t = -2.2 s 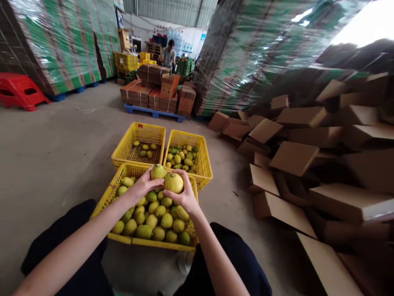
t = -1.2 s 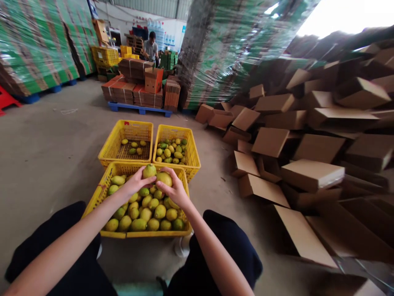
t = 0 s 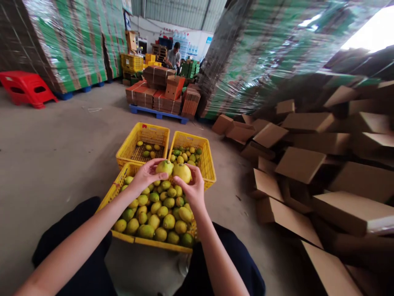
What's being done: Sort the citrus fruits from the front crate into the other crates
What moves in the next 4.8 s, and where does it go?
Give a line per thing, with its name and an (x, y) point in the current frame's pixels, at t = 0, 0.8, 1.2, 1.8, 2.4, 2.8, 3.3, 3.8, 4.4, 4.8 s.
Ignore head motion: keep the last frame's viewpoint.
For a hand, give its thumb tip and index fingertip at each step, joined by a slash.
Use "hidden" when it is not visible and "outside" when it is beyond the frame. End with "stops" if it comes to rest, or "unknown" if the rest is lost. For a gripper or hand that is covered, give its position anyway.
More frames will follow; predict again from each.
yellow-green lemon: (164, 169) (160, 186) (163, 186) (170, 176) (166, 188) (145, 237) hidden hidden hidden hidden
large yellow lemon: (182, 173) (175, 188) (178, 186) (185, 181) (180, 195) (184, 205) (172, 211) (178, 212) (184, 214) (184, 214)
left hand: (169, 175)/(166, 161) (165, 173)/(165, 181) (162, 177)/(165, 186) (173, 189)/(172, 168) (174, 194)/(173, 185) (156, 244)/(153, 238) (150, 205)/(149, 206) (141, 221)/(140, 216) (135, 224)/(134, 219) (129, 221)/(130, 217)
right hand: (173, 177)/(184, 167) (178, 177)/(172, 180) unknown

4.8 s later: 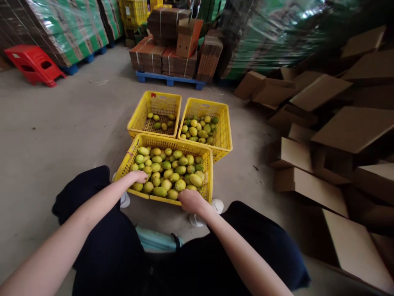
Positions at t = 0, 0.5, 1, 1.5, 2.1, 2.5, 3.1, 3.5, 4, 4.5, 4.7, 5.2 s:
smooth pale green lemon: (156, 167) (156, 167) (160, 166) (144, 147) (135, 145) (140, 148) (169, 153) (169, 149) (164, 154) (161, 150) (162, 151) (167, 151)
large bumpy yellow-green lemon: hidden hidden hidden hidden (169, 175) (166, 165) (192, 154) (192, 153) (187, 150) (187, 156) (184, 156) (187, 153)
left hand: (146, 184)/(146, 182) (154, 173)/(156, 166) (159, 173)/(158, 164) (144, 133)/(155, 136) (132, 137)/(137, 135) (136, 138)/(144, 137) (174, 167)/(172, 145) (175, 163)/(170, 140) (168, 148)/(169, 148) (159, 136)/(170, 151) (160, 136)/(169, 150) (166, 144)/(171, 151)
right hand: (184, 204)/(181, 206) (187, 205)/(184, 204) (181, 209)/(178, 205) (178, 203)/(177, 202) (163, 176)/(170, 173) (168, 163)/(168, 165) (181, 165)/(191, 148) (184, 161)/(193, 144) (181, 154)/(186, 144) (193, 144)/(181, 152) (191, 149)/(176, 151) (193, 148)/(186, 151)

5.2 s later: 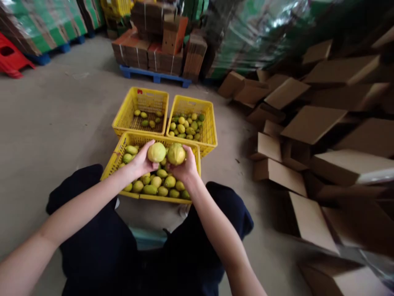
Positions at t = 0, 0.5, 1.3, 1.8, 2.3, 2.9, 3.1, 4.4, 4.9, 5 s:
smooth pale green lemon: (156, 152) (161, 159) (154, 159) (152, 155) (150, 153) (152, 149) (154, 147) (151, 151) (149, 158) (150, 157)
large bumpy yellow-green lemon: (176, 154) (182, 165) (185, 166) (175, 171) (184, 160) (177, 157) (177, 155) (171, 150) (165, 162) (166, 160)
left hand: (154, 145)/(160, 152) (159, 151)/(167, 155) (149, 148)/(158, 147) (149, 146)/(152, 145) (145, 148)/(151, 147) (146, 140)/(154, 139) (148, 142)/(158, 140) (153, 146)/(154, 138) (146, 150)/(149, 151) (145, 149)/(151, 149)
right hand: (181, 149)/(174, 151) (186, 156)/(177, 159) (192, 150)/(180, 154) (177, 157)/(175, 159) (189, 152)/(185, 152) (184, 148)/(182, 149) (183, 149)/(178, 148) (165, 154)/(171, 145) (167, 152)/(163, 153) (170, 150)/(165, 151)

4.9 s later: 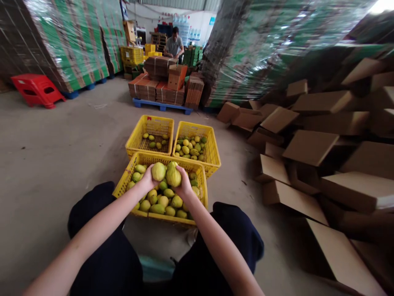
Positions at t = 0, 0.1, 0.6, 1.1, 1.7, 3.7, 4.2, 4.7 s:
smooth pale green lemon: (158, 172) (160, 171) (160, 165) (166, 161) (170, 163) hidden hidden hidden
large bumpy yellow-green lemon: (174, 175) (174, 174) (177, 171) (182, 163) (186, 168) hidden (195, 144) (197, 141)
left hand: (156, 165)/(159, 165) (155, 164)/(160, 164) (157, 157)/(160, 156) (172, 170)/(165, 152) (166, 161)/(169, 155) (157, 173)/(157, 174) (148, 172)/(147, 173) (145, 201)/(143, 196)
right hand: (176, 166)/(172, 167) (178, 165)/(174, 166) (181, 162)/(175, 167) (177, 168)/(186, 156) (192, 168)/(188, 165) unknown

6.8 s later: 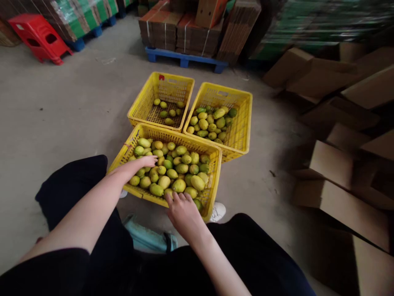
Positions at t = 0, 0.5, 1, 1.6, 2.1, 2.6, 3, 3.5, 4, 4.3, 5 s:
large green lemon: hidden hidden hidden (188, 169) (190, 163) (187, 169) (202, 152) (192, 151) (184, 151) (194, 150) (184, 154)
small yellow lemon: hidden hidden hidden hidden (161, 171) (156, 155) (164, 145) (172, 140) (166, 136) (174, 139) (168, 140)
left hand: (153, 161)/(154, 157) (158, 165)/(155, 165) (161, 166)/(158, 163) (171, 142)/(171, 154) (163, 178)/(163, 171) (155, 161)/(152, 155) (166, 155)/(162, 136) (176, 153)/(170, 132) (173, 150)/(167, 129) (175, 151)/(173, 129) (163, 135)/(168, 139)
right hand: (168, 206)/(166, 196) (172, 212)/(172, 197) (178, 205)/(178, 192) (174, 174)/(187, 164) (182, 169)/(194, 166) (177, 174)/(187, 175) (195, 159)/(205, 142) (180, 155)/(198, 144) (166, 156)/(188, 146) (176, 153)/(198, 143) (190, 145)/(181, 153)

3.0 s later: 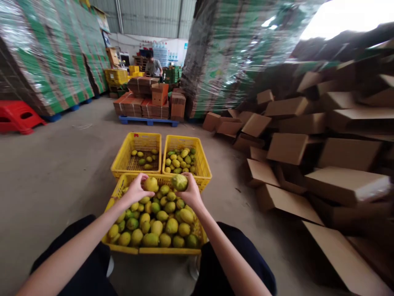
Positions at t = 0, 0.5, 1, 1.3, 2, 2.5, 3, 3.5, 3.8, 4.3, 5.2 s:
large green lemon: (180, 183) (173, 183) (168, 183) (174, 181) (168, 186) (166, 190) (170, 188) (167, 187) (168, 185) (169, 185) (170, 177)
small yellow lemon: (150, 184) (157, 178) (153, 175) (159, 177) (154, 178) (148, 187) (150, 188) (146, 187) (150, 183) (154, 178) (158, 170)
left hand: (154, 192)/(148, 178) (163, 187)/(155, 172) (160, 184)/(152, 170) (162, 185)/(157, 169) (150, 175)/(154, 178) (146, 178)/(150, 183) (148, 177)/(152, 179) (145, 179)/(148, 176) (147, 178)/(154, 176) (153, 171)/(156, 173) (154, 174)/(154, 167)
right hand: (176, 190)/(179, 175) (165, 188)/(176, 177) (156, 191)/(169, 179) (163, 187)/(175, 175) (171, 178)/(165, 186) (168, 178)/(166, 181) (173, 175)/(168, 179) (172, 177)/(168, 177) (172, 175)/(166, 177) (170, 176)/(170, 175) (174, 176)/(173, 170)

